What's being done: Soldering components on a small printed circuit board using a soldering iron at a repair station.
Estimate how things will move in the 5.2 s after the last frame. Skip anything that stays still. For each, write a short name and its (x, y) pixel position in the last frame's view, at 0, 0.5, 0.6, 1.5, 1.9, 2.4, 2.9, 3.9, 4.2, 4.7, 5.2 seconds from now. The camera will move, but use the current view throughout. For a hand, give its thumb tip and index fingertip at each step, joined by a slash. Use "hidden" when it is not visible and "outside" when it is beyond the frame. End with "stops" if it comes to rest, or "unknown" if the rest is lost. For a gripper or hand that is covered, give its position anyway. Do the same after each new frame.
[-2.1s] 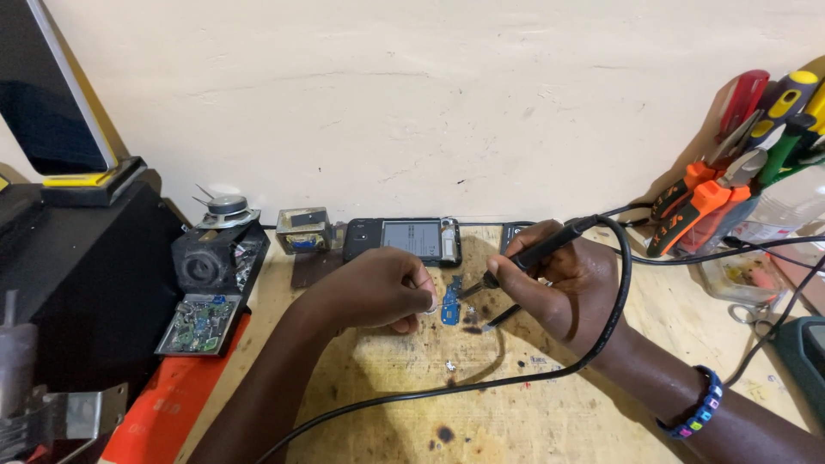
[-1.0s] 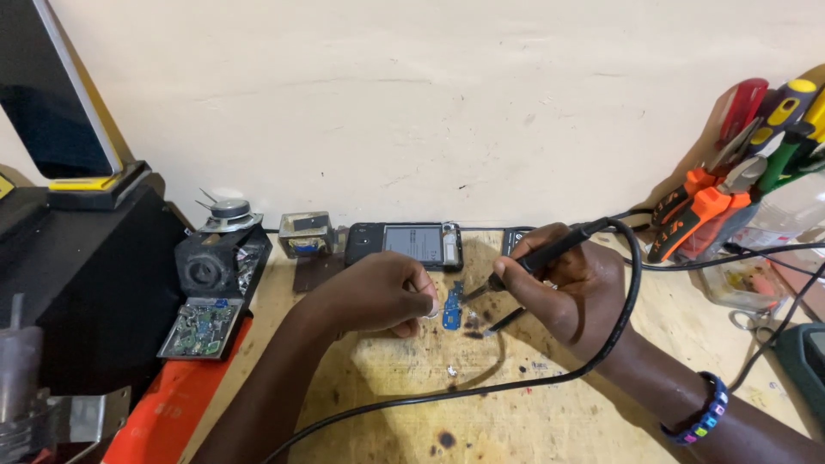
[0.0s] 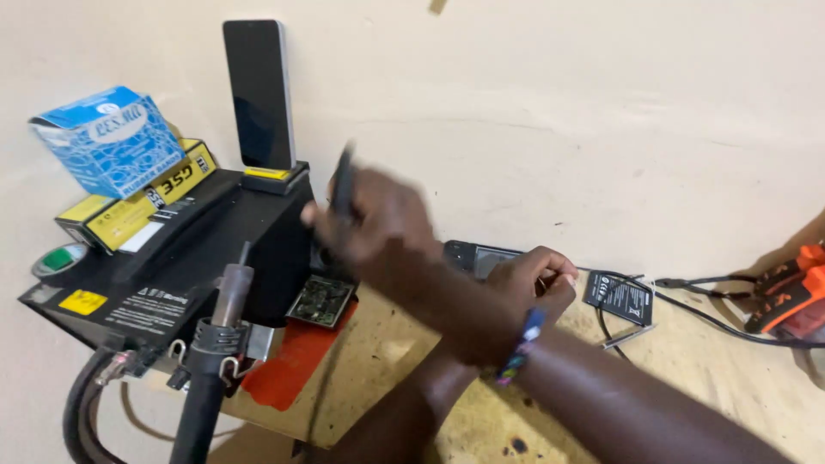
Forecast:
black soldering iron: (340, 200) (298, 270) (303, 271) (317, 281) stops
small blue circuit board: (536, 330) (536, 330) (536, 330) (539, 333) (554, 325) (559, 278) (561, 267) (568, 271) stops
small coil of solder wire: (543, 304) (542, 282) (539, 283) hidden hidden (490, 324) stops
left hand: (570, 286)/(573, 279) (532, 290)/(541, 278) (528, 291)/(536, 278) (530, 332)/(515, 336) (544, 332)/(531, 331) (552, 299)/(550, 283) (565, 283)/(556, 269) (575, 290)/(565, 270) (579, 292)/(567, 270) (579, 289)/(566, 272) (569, 277)/(561, 267)
right hand: (314, 207)/(339, 217) (309, 286)/(300, 267) (319, 284)/(305, 265) (555, 338)/(554, 335) (585, 300)/(583, 305) (603, 278)/(590, 279) (587, 282)/(574, 276) (582, 277)/(574, 278) (578, 278)/(569, 283) (580, 279)/(571, 285) (574, 284)/(567, 283)

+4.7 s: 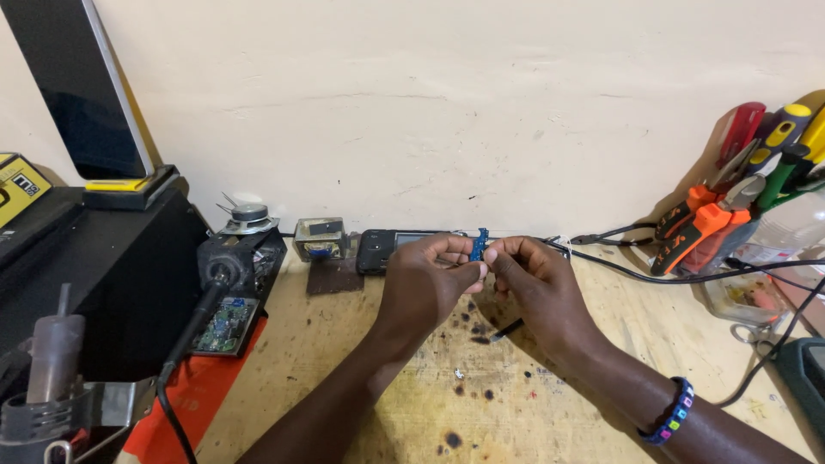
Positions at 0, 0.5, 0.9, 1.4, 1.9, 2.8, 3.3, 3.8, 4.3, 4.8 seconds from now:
black soldering iron: (208, 304) (208, 304) (208, 304) (208, 304) (208, 304) (208, 304) (208, 304) (208, 304) (202, 304) (558, 176)
small blue circuit board: (478, 247) (477, 254) (476, 252) (482, 254) (488, 255) (486, 261) (480, 254) (456, 269) (451, 253) (441, 268)
left hand: (491, 266)/(478, 250) (480, 255)/(473, 244) (478, 253)/(473, 244) (480, 261)/(481, 247) (485, 263)/(486, 246) (484, 262)/(486, 253) (477, 251)/(480, 249) (470, 249)/(464, 257) (454, 247)/(457, 238) (454, 253)/(453, 242)
right hand: (491, 255)/(485, 262) (486, 261)/(480, 261) (493, 258)/(489, 253) (495, 265)/(488, 257) (496, 264)/(491, 257) (493, 263)/(491, 264) (501, 259)/(491, 257) (438, 241)/(429, 236) (182, 340)/(181, 339) (605, 128)/(557, 157)

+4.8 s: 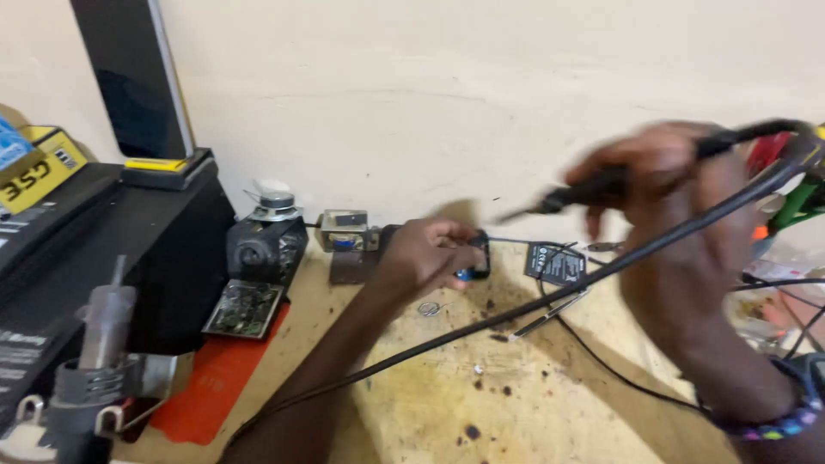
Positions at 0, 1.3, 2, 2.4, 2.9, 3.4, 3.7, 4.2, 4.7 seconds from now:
black soldering iron: (599, 184) (598, 255) (596, 254) (605, 260) (602, 261) (603, 259) (604, 252) (591, 253) (585, 259)
small blue circuit board: (465, 267) (479, 282) stops
left hand: (480, 253)/(478, 243) (485, 280)/(484, 267) stops
right hand: (661, 142)/(606, 166) (580, 259)/(601, 242) (578, 254)/(606, 240) (583, 258)/(610, 244) (578, 261)/(602, 247) (583, 258)/(607, 245) (592, 248)/(619, 238) (578, 251)/(600, 241) (570, 258)/(592, 246)

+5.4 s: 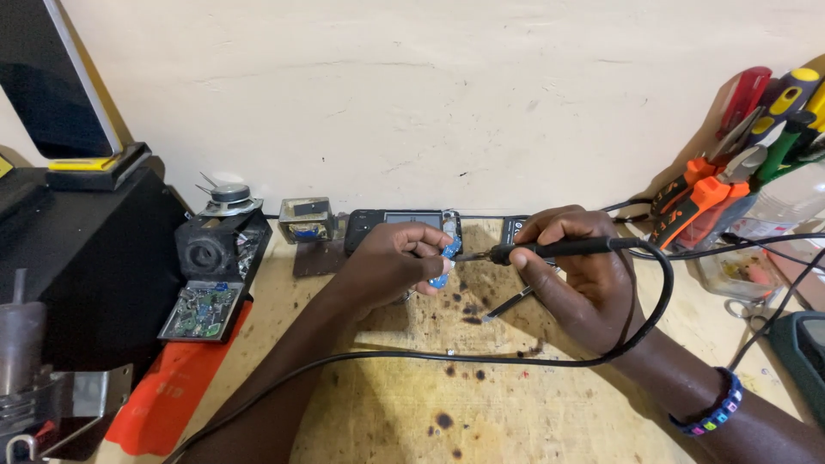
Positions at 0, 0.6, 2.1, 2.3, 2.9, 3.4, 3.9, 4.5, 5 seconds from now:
black soldering iron: (541, 250) (548, 248) (572, 241) (571, 241) (578, 233) (573, 233) (579, 233) (571, 228) (548, 237)
small blue circuit board: (445, 262) (445, 262) (442, 259) (439, 258) (430, 247) (433, 250) (435, 251) (441, 258) (441, 256)
left hand: (445, 264)/(451, 248) (444, 265)/(449, 248) (440, 264)/(445, 245) (437, 260)/(442, 243) (428, 251)/(434, 234) (430, 254)/(436, 238) (432, 256)/(437, 238) (443, 255)/(448, 246) (444, 255)/(446, 244)
right hand: (521, 255)/(546, 239) (528, 251)/(556, 237) (553, 232)/(574, 223) (553, 233)/(573, 224) (565, 223)/(584, 214) (560, 223)/(577, 212) (564, 223)/(583, 212) (560, 221)/(589, 217) (534, 240)/(559, 226)

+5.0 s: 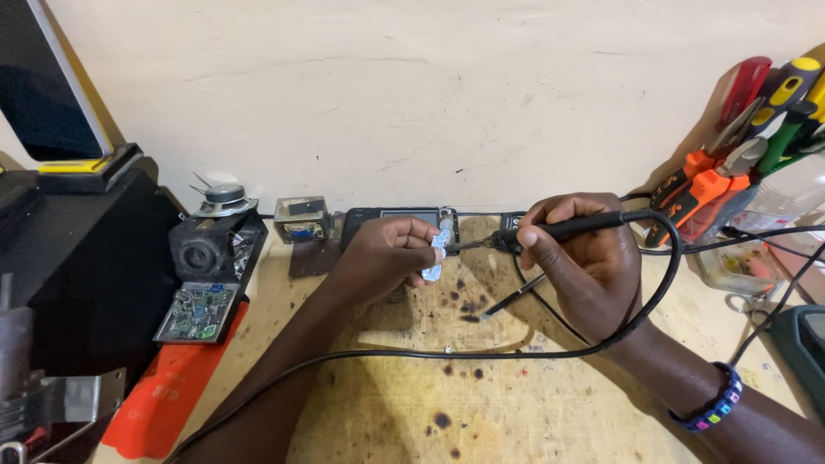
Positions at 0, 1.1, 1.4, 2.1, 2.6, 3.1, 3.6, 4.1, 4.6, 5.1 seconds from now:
black soldering iron: (544, 233) (538, 235) (539, 235) (538, 236) (536, 241) (540, 241) (542, 241) (537, 250) (572, 227) (553, 240)
left hand: (439, 252)/(442, 241) (440, 252)/(443, 241) (438, 253)/(443, 243) (438, 252)/(443, 243) (437, 254)/(442, 244) (439, 253)/(442, 243) (438, 253)/(442, 243) (440, 254)/(442, 245) (438, 252)/(442, 223) (431, 235)/(431, 227)
right hand: (530, 237)/(555, 222) (526, 242)/(548, 225) (527, 240)/(550, 223) (528, 242)/(548, 225) (521, 249)/(541, 230) (523, 248)/(545, 231) (527, 248)/(549, 230) (521, 254)/(538, 243) (555, 224)/(583, 218) (538, 242)/(559, 230)

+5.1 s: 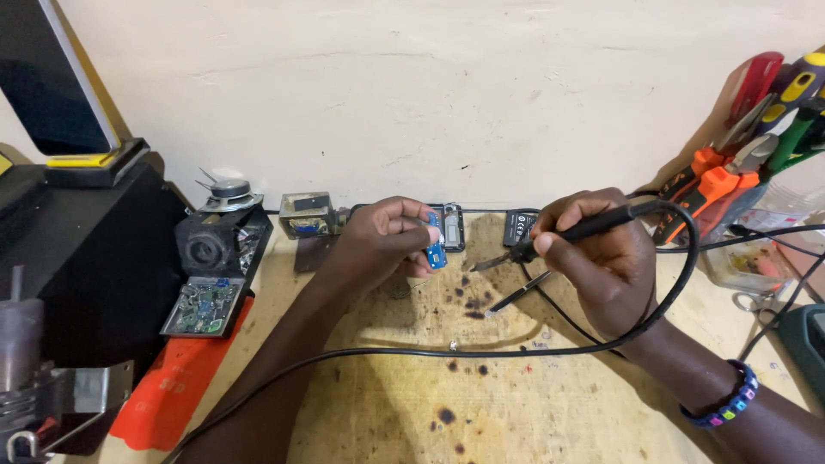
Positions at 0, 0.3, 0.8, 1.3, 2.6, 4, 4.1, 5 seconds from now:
black soldering iron: (559, 237) (566, 232) (566, 231) (558, 245) (541, 249) stops
small blue circuit board: (434, 241) (432, 249) (454, 279) stops
left hand: (437, 231)/(437, 224) (437, 241)/(436, 224) (431, 248)/(437, 254) (422, 277)/(416, 288) (440, 283)/(436, 293) (440, 281)/(434, 296) stops
right hand: (544, 238)/(566, 227) (549, 232)/(572, 221) (550, 232)/(577, 223) (538, 246)/(561, 237) (520, 253)/(538, 243) (523, 254)/(539, 244) (522, 254)/(539, 243) (528, 251)/(546, 241)

